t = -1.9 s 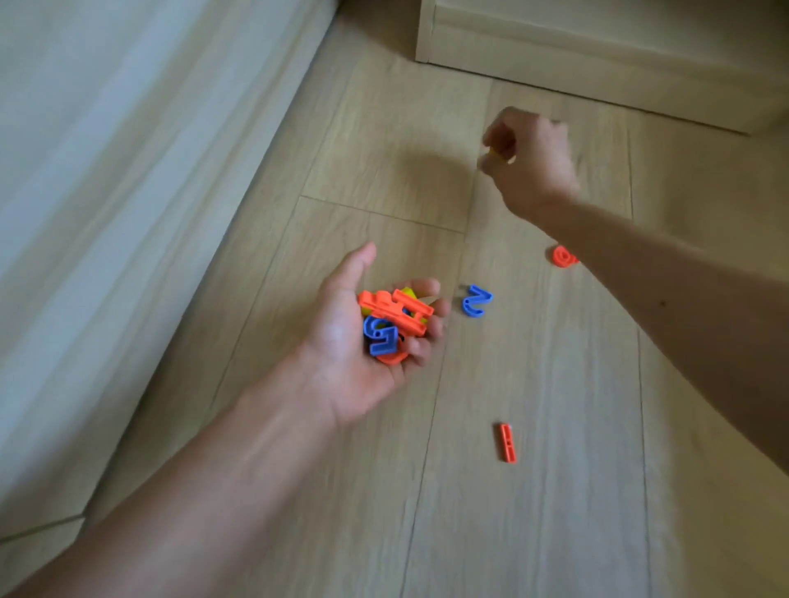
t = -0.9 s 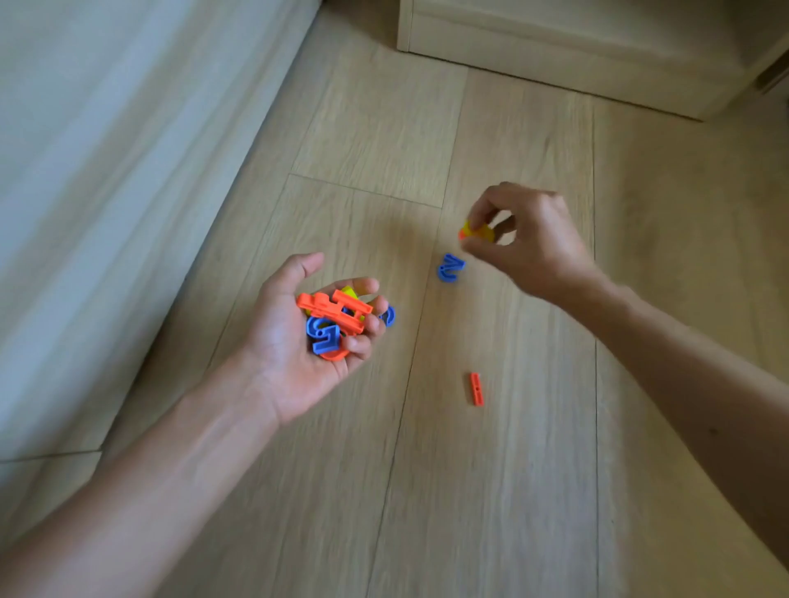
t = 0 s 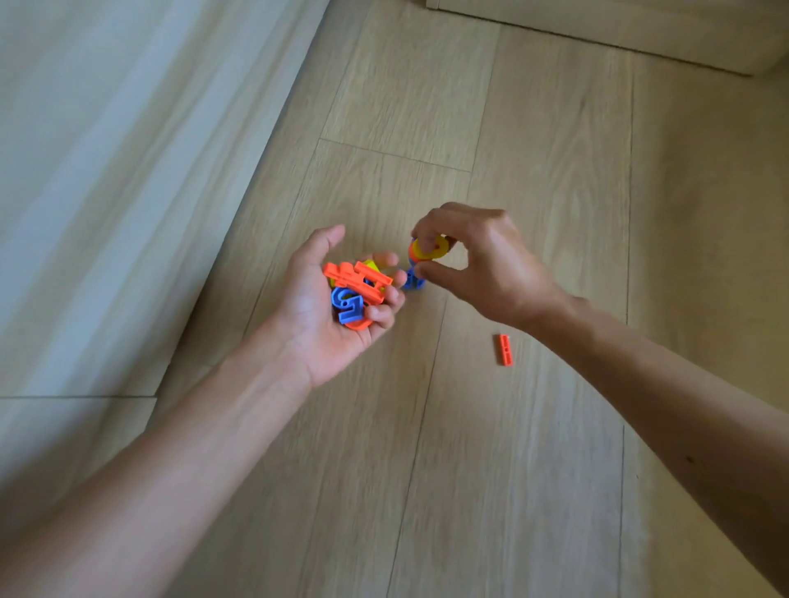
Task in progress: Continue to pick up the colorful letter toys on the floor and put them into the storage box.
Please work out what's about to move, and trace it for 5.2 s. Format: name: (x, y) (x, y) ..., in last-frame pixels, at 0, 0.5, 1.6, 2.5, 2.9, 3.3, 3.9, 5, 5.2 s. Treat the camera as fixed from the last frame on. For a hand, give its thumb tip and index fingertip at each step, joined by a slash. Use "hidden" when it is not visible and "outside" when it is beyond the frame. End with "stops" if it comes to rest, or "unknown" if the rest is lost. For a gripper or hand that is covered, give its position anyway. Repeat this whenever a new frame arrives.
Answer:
handful of colorful letter toys: (356, 292) (355, 303) (391, 339) (429, 380) (485, 428) (485, 444) (484, 461) (482, 474) (482, 476)
yellow toy number 0: (430, 248) (409, 278) hidden (622, 491) (622, 491) (622, 491) hidden (655, 562) (667, 593)
orange toy number 6: (415, 255) hidden hidden (555, 416) stops
blue toy number 2: (414, 276) hidden (498, 343) (640, 363) (649, 444) (678, 478) (662, 491) (644, 533) (658, 556)
rounded blue letter toy: (408, 285) hidden (492, 341) (607, 363) (639, 434) (670, 468) (655, 480) (649, 530) (647, 541)
orange stick-shaped letter toy: (504, 349) (504, 349) hidden (618, 395) (669, 488) (604, 541) (604, 541) (633, 514) (675, 546)
left hand: (353, 232)/(398, 265) (352, 243)/(397, 276) (393, 276)/(437, 315) (439, 316)/(477, 361) (503, 366)/(537, 417) (504, 382)/(540, 435) (504, 398)/(536, 453) (504, 411)/(536, 465) (505, 411)/(536, 467)
right hand: (421, 265)/(430, 253) (408, 276)/(405, 267) (521, 354)/(521, 356) (616, 384)/(605, 357) (630, 386)/(632, 415) (659, 423)/(665, 467) (630, 464)/(635, 482) (628, 486)/(631, 529) (646, 510)/(647, 543)

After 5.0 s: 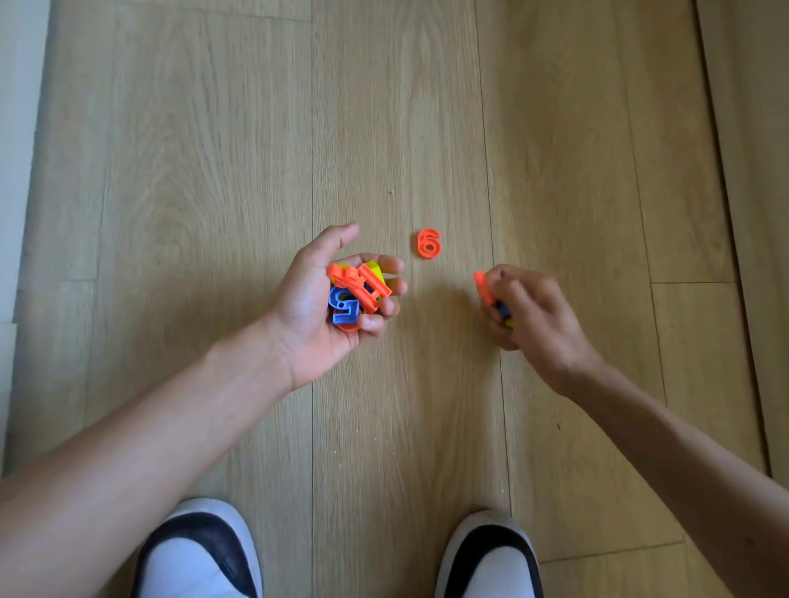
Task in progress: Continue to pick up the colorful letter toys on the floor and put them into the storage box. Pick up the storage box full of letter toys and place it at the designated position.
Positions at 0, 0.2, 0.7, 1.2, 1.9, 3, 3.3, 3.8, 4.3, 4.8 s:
handful of colorful letter toys: (356, 293) (358, 295) (359, 295) (370, 297) outside hidden hidden hidden hidden hidden
orange toy number 6: (428, 243) (428, 243) (428, 243) (438, 241) outside hidden hidden hidden hidden hidden
blue toy number 2: (503, 309) (501, 310) hidden hidden outside hidden hidden hidden hidden hidden
rounded blue letter toy: (503, 303) (500, 309) hidden hidden outside hidden hidden hidden hidden hidden
left hand: (364, 233)/(401, 272) (365, 233)/(402, 275) (366, 235)/(403, 276) (382, 237)/(414, 281) outside outside outside unknown
right hand: (489, 279)/(492, 309) (491, 281)/(490, 301) (463, 220)/(452, 237) (421, 237)/(446, 231) outside outside outside unknown

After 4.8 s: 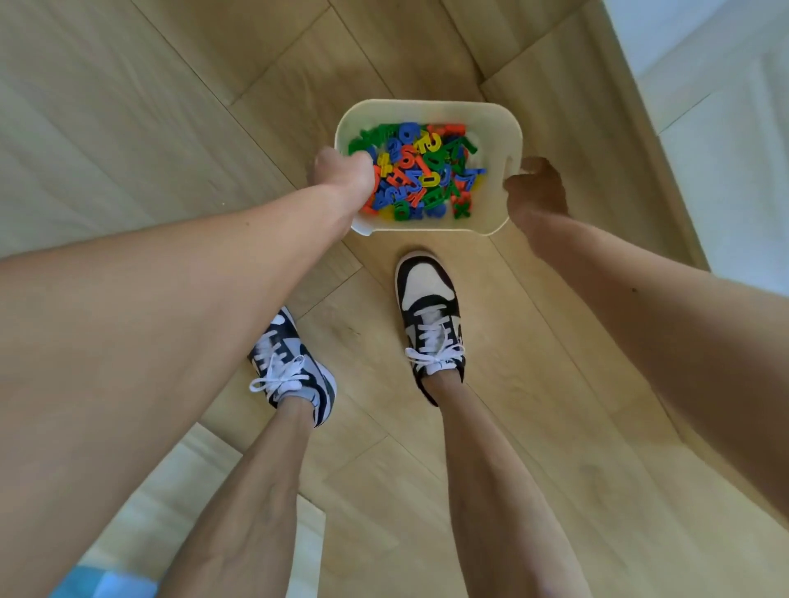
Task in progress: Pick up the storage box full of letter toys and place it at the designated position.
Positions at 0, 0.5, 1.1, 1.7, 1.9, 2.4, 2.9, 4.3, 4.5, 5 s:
cream plastic storage box: (428, 166) (421, 150) hidden hidden hidden hidden hidden outside outside outside
left hand: (358, 159)/(347, 157) (325, 140)/(327, 142) unknown
right hand: (512, 180)/(524, 162) (519, 149)/(516, 142) unknown

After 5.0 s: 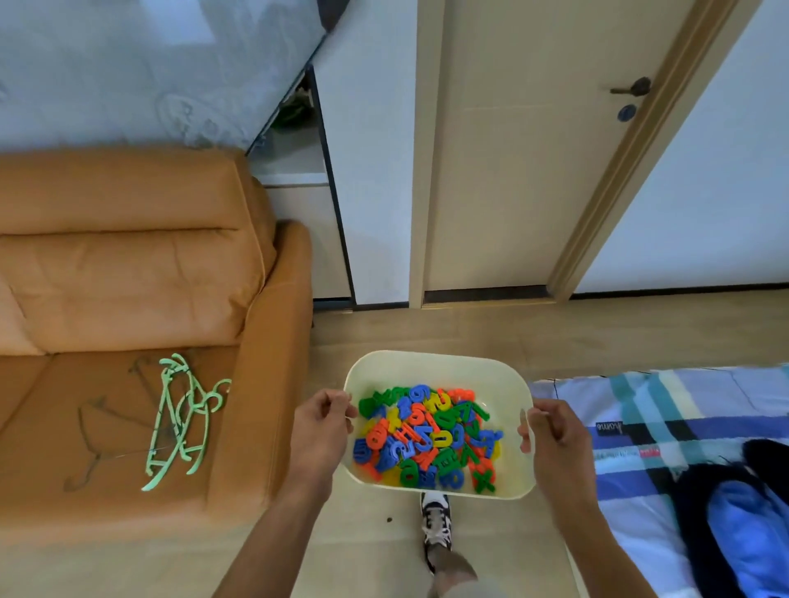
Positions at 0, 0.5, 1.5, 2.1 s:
cream plastic storage box: (439, 424) (395, 284) (387, 315) (385, 311)
left hand: (343, 396)/(355, 411) (333, 277)/(342, 284) (362, 316)/(363, 318) (361, 310)/(362, 310)
right hand: (534, 417)/(524, 415) (456, 275)/(449, 271) (415, 308)/(414, 310) (410, 306)/(408, 307)

